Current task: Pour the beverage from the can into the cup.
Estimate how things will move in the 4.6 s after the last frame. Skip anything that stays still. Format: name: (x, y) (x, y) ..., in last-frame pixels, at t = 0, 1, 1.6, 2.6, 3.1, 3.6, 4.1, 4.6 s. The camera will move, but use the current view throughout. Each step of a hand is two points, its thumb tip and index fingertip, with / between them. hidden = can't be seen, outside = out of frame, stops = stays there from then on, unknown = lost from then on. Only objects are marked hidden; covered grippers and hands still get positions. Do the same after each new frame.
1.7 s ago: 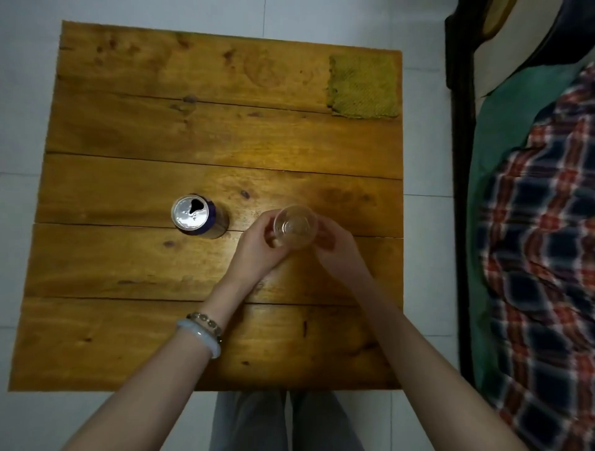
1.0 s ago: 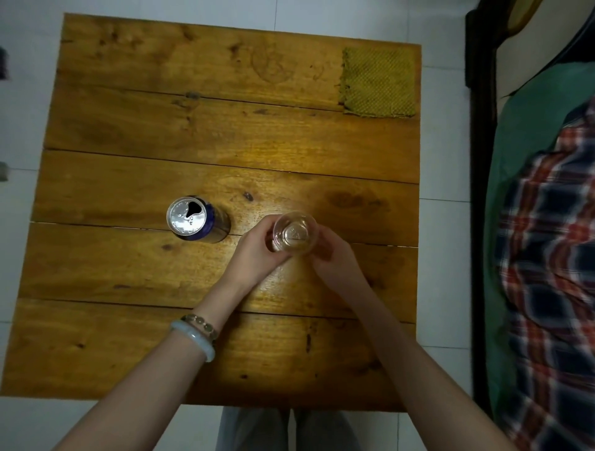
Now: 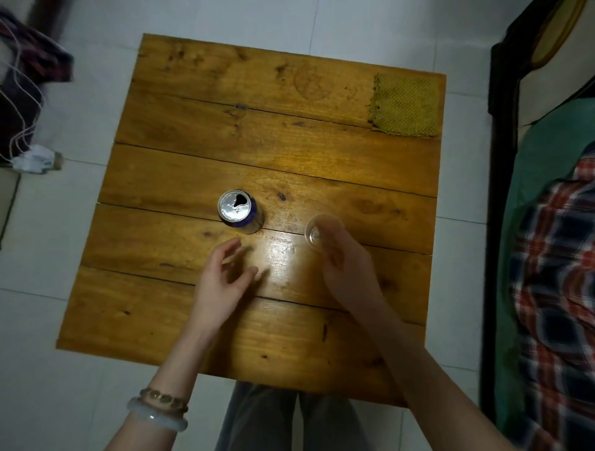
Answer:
blue Pepsi can: (240, 211) (237, 217) (232, 214) (393, 239) (429, 258) (381, 246) (365, 237) (368, 232)
left hand: (257, 269)/(243, 239) (213, 265)/(218, 223) (203, 265)/(211, 222) (317, 326)/(352, 231) (385, 312)/(390, 259) (367, 284)/(361, 248) (364, 273)/(361, 245) (366, 273)/(363, 240)
right hand: (325, 257)/(316, 222) (233, 247)/(247, 197) (211, 230)/(230, 199) (339, 304)/(391, 190) (404, 298)/(417, 234) (365, 277)/(369, 230) (356, 269)/(358, 227) (361, 264)/(363, 223)

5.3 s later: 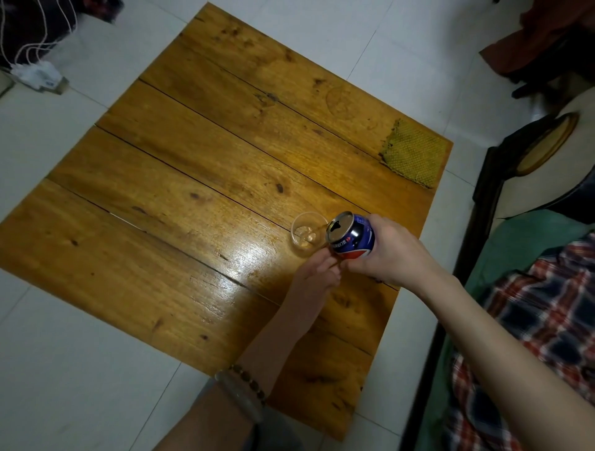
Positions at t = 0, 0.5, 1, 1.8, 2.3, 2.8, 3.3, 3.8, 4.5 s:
left hand: (338, 284)/(348, 251) (337, 282)/(346, 258) (334, 280)/(340, 254) (334, 275)/(340, 252) (338, 274)/(349, 249) (337, 273)/(341, 246) (337, 274)/(338, 241) stops

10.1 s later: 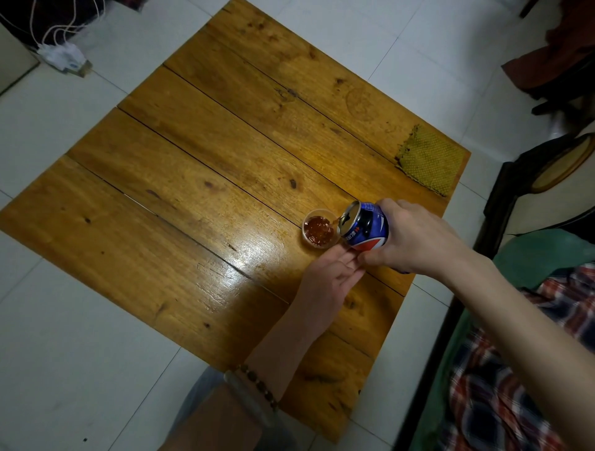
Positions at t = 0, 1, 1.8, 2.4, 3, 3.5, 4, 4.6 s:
blue Pepsi can: (366, 227) (368, 225) (370, 224) (373, 223) (323, 185) (254, 189) (256, 194) (252, 198)
left hand: (357, 270)/(365, 242) (347, 269)/(361, 242) (351, 270)/(362, 240) (359, 277)/(363, 240) (293, 253)/(294, 191) (224, 221)/(231, 181) (227, 218)/(237, 187) (267, 219)/(247, 184)
right hand: (355, 257)/(371, 215) (355, 255)/(373, 215) (357, 255)/(375, 214) (359, 257)/(376, 217) (299, 220)/(316, 164) (230, 206)/(260, 170) (232, 207)/(256, 182) (269, 251)/(271, 212)

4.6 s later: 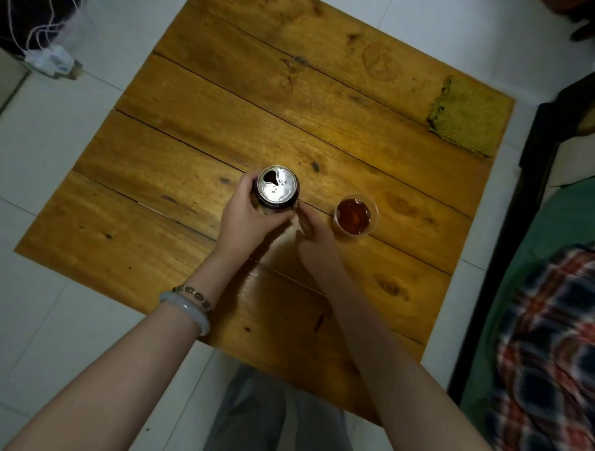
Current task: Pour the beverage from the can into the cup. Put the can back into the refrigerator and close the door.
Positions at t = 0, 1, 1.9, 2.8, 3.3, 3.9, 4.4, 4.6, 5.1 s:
right hand: (301, 245)/(296, 203) outside unknown

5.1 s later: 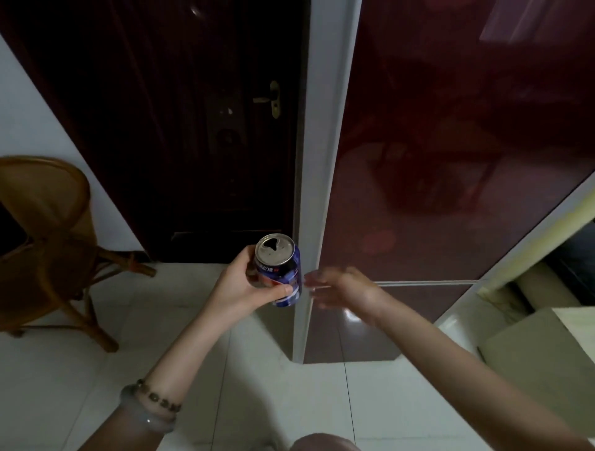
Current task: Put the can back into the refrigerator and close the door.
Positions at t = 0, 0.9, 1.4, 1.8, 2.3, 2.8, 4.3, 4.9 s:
blue Pepsi can: (278, 269) (248, 246) (253, 274) (348, 381) outside outside outside outside
dark red upper refrigerator door: (437, 139) (462, 124) (482, 135) (521, 184) outside outside outside outside
left hand: (293, 295)/(277, 254) (260, 271)/(253, 231) (262, 306)/(258, 254) (349, 415)/(350, 352) outside outside outside outside
right hand: (314, 275)/(304, 279) (312, 176)/(311, 172) (334, 230)/(337, 232) (467, 378)/(442, 350) outside outside outside outside

